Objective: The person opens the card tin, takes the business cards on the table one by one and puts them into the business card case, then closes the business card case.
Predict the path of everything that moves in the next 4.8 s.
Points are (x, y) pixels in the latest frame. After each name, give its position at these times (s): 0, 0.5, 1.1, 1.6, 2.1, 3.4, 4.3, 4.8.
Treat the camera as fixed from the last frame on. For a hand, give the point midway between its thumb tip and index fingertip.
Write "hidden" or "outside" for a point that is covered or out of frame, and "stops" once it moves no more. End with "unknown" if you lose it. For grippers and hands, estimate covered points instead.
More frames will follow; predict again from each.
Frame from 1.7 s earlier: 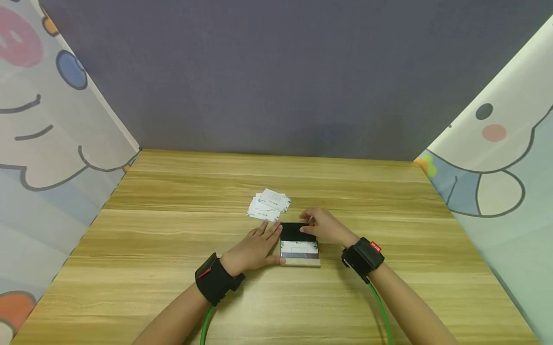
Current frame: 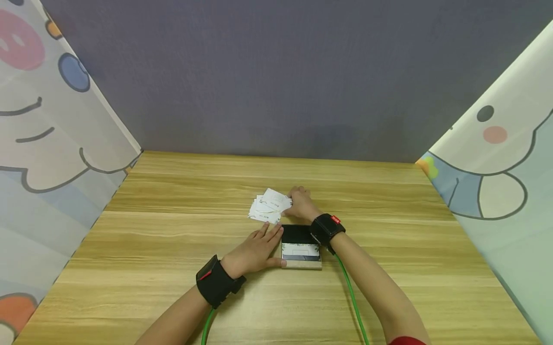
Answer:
white business card with leaf pattern: (277, 200) (276, 200) (281, 204) (290, 210) (296, 223) (300, 245) (300, 250) (300, 250)
right hand: (283, 209) (285, 201) (293, 201) (303, 208) (309, 220) (313, 240) (312, 249) (308, 249)

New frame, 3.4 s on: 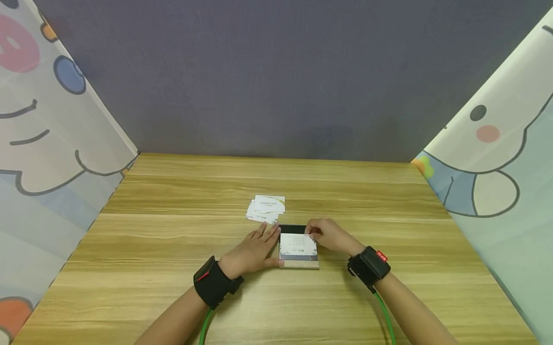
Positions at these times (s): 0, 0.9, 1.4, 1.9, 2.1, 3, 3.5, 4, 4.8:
white business card with gold curve: (270, 204) (270, 204) (270, 204) (270, 204) (270, 204) (269, 204) (270, 203) (276, 208) (292, 217)
right hand: (309, 239) (309, 248) (305, 248) (294, 224) (290, 213) (276, 205) (277, 206) (284, 202) (302, 211)

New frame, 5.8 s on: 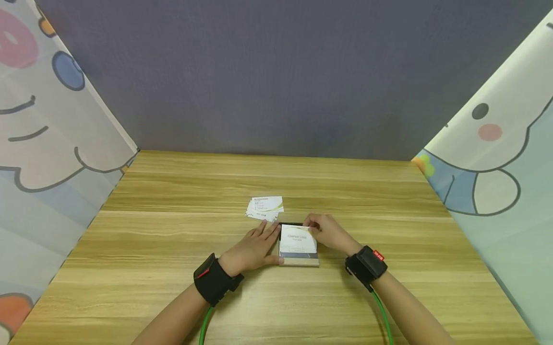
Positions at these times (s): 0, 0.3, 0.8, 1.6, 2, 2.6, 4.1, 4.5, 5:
white business card with text and gold curve: (268, 204) (268, 204) (268, 204) (268, 204) (268, 204) (265, 203) (284, 206) (290, 210) (295, 220)
right hand: (307, 233) (306, 238) (304, 246) (294, 232) (287, 214) (274, 211) (290, 203) (298, 207) (303, 218)

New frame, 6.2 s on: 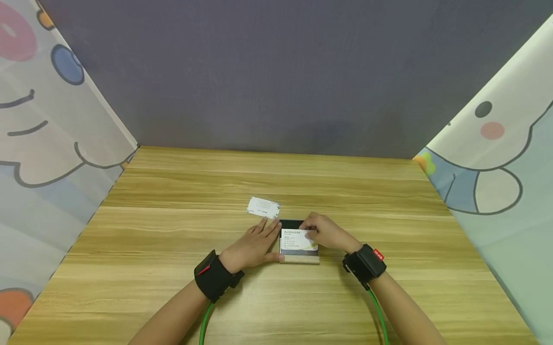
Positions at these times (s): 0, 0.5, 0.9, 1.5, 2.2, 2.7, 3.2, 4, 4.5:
white business card with leaf pattern: (264, 207) (264, 207) (264, 207) (264, 207) (264, 207) (263, 207) (267, 204) (281, 204) (286, 206)
right hand: (304, 237) (303, 244) (302, 249) (302, 252) (281, 223) (275, 220) (280, 216) (289, 210) (294, 210)

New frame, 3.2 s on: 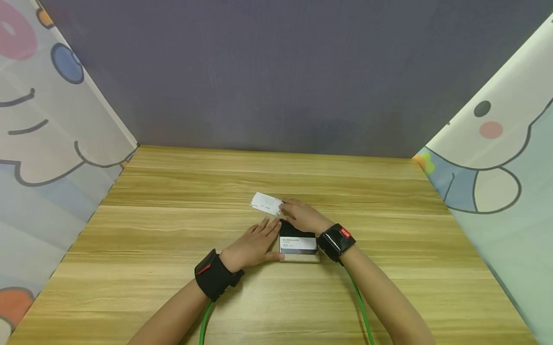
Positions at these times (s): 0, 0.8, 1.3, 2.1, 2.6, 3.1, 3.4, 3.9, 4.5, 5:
white business card with leaf pattern: (267, 203) (281, 204) (286, 205) (289, 205) (296, 212) (299, 226) (298, 232) (297, 238) stops
right hand: (280, 215) (289, 209) (294, 209) (301, 204) (309, 209) (312, 222) (311, 227) (309, 234) (306, 242) (303, 255)

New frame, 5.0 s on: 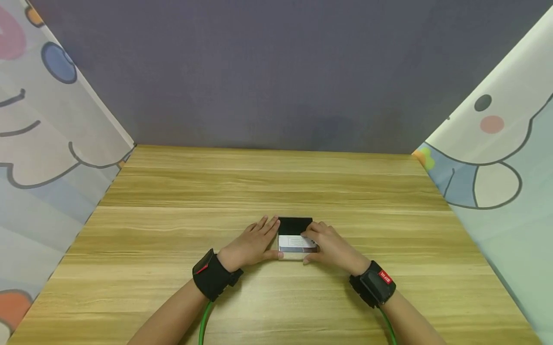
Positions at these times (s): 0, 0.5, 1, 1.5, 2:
right hand: (302, 254) (308, 243) (311, 239) (310, 243) (308, 255)

